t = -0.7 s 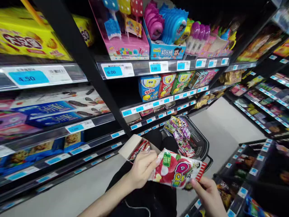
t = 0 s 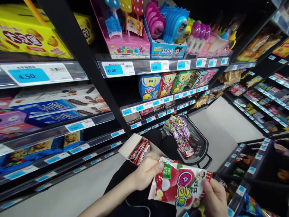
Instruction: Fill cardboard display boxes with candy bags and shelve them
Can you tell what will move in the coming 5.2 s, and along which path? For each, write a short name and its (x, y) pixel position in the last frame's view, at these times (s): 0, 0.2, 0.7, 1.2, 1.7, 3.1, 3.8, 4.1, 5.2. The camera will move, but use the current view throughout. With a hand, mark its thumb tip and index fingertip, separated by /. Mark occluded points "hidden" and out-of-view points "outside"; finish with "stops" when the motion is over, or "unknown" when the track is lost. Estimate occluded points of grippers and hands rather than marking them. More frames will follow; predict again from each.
red and white QQ candy bag: (179, 184) (180, 182) (176, 172) (174, 172) (174, 168) (206, 173) (189, 148) (189, 148) hidden
red and white QQ candy bag: hidden hidden hidden hidden hidden (168, 170) (166, 170) (173, 175) (178, 166)
left hand: (165, 163)/(155, 180) (164, 156)/(162, 177) (158, 147)/(162, 162) (164, 162)/(165, 146) (164, 163)/(164, 147) (162, 171)/(163, 162) (168, 166)/(165, 158) (169, 162)/(169, 157) (169, 163)/(172, 163)
right hand: (202, 181)/(197, 191) (203, 177)/(195, 180) (197, 191)/(193, 191) (196, 188)/(195, 173) (192, 175)/(189, 171) (208, 170)/(209, 173) (173, 167)/(176, 162) (177, 169)/(174, 165) (191, 169)/(188, 170)

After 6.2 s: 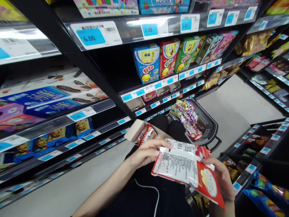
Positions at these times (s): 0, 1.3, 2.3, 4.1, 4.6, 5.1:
red and white QQ candy bag: (186, 168) (180, 158) (191, 157) (193, 135) stops
red and white QQ candy bag: hidden hidden hidden (167, 145) (173, 152) (187, 167)
left hand: (164, 154)/(170, 149) (158, 151)/(157, 158) (154, 155)/(157, 154) (162, 144)/(164, 148) (163, 147)/(166, 150) (178, 159)/(177, 144)
right hand: (217, 175)/(202, 162) (196, 166)/(195, 172) (200, 170)/(204, 171) (167, 141)/(165, 140) (175, 152)/(176, 147) unknown

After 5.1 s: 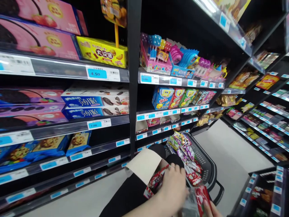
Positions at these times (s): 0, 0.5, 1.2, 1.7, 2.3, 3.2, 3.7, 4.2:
red and white QQ candy bag: (197, 202) (203, 202) (209, 213) outside outside outside outside outside
left hand: (186, 190)/(183, 172) (196, 204)/(196, 175) (198, 200)/(203, 203) (195, 196)/(195, 198) (196, 210)/(210, 213) (198, 200)/(195, 209) (197, 193)/(191, 208) (202, 201)/(200, 190)

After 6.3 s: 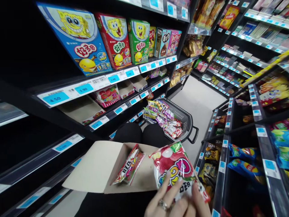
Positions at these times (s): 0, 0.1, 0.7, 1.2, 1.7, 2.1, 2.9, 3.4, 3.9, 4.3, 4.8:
red and white QQ candy bag: hidden (177, 169) (177, 184) (185, 176) (184, 174) (188, 182) (188, 180) (186, 187) (184, 190) (186, 193) (186, 200)

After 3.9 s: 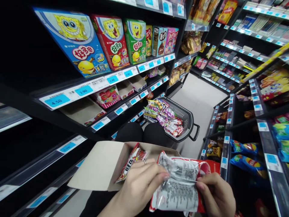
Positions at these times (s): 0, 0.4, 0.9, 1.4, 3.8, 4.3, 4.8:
red and white QQ candy bag: (184, 184) (186, 186) (186, 193) (191, 197) (190, 196) (194, 190) (210, 165)
left hand: (164, 171)/(166, 179) (167, 175)/(168, 172) (164, 178)/(160, 176) (173, 199)/(181, 181) (168, 185)/(158, 173) (177, 193)/(173, 186) (155, 170)/(159, 174)
right hand: (197, 183)/(196, 188) (207, 181)/(203, 178) (206, 190)/(199, 186) (212, 192)/(209, 197) unknown

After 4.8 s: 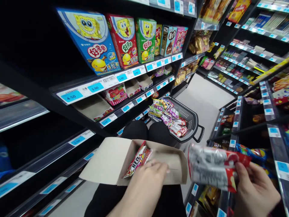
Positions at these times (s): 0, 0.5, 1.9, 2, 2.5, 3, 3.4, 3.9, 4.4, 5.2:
cardboard candy display box: (142, 163) (142, 163) (153, 172) (157, 176) (165, 162) (151, 173) (144, 165) (148, 169) (141, 190) (144, 179)
red and white QQ candy bag: (216, 168) (190, 131) (175, 137) (175, 137) hidden hidden hidden hidden hidden hidden
red and white QQ candy bag: (139, 160) (138, 155) (130, 178) (106, 207) outside outside outside stops
left hand: (161, 168)/(165, 172) (129, 162)/(135, 158) (125, 167)/(132, 174) (96, 180)/(109, 184) (73, 212)/(98, 198) (125, 192)/(132, 165) (104, 170)/(123, 165) (102, 160)/(111, 163) (129, 165)/(130, 152) (155, 172)/(148, 174)
right hand: (233, 166)/(238, 162) (196, 127)/(197, 127) (182, 158)/(182, 150) (190, 156)/(190, 147) (189, 158)/(188, 155) (177, 158)/(175, 156) (177, 164)/(177, 152) (181, 171)/(182, 156) unknown

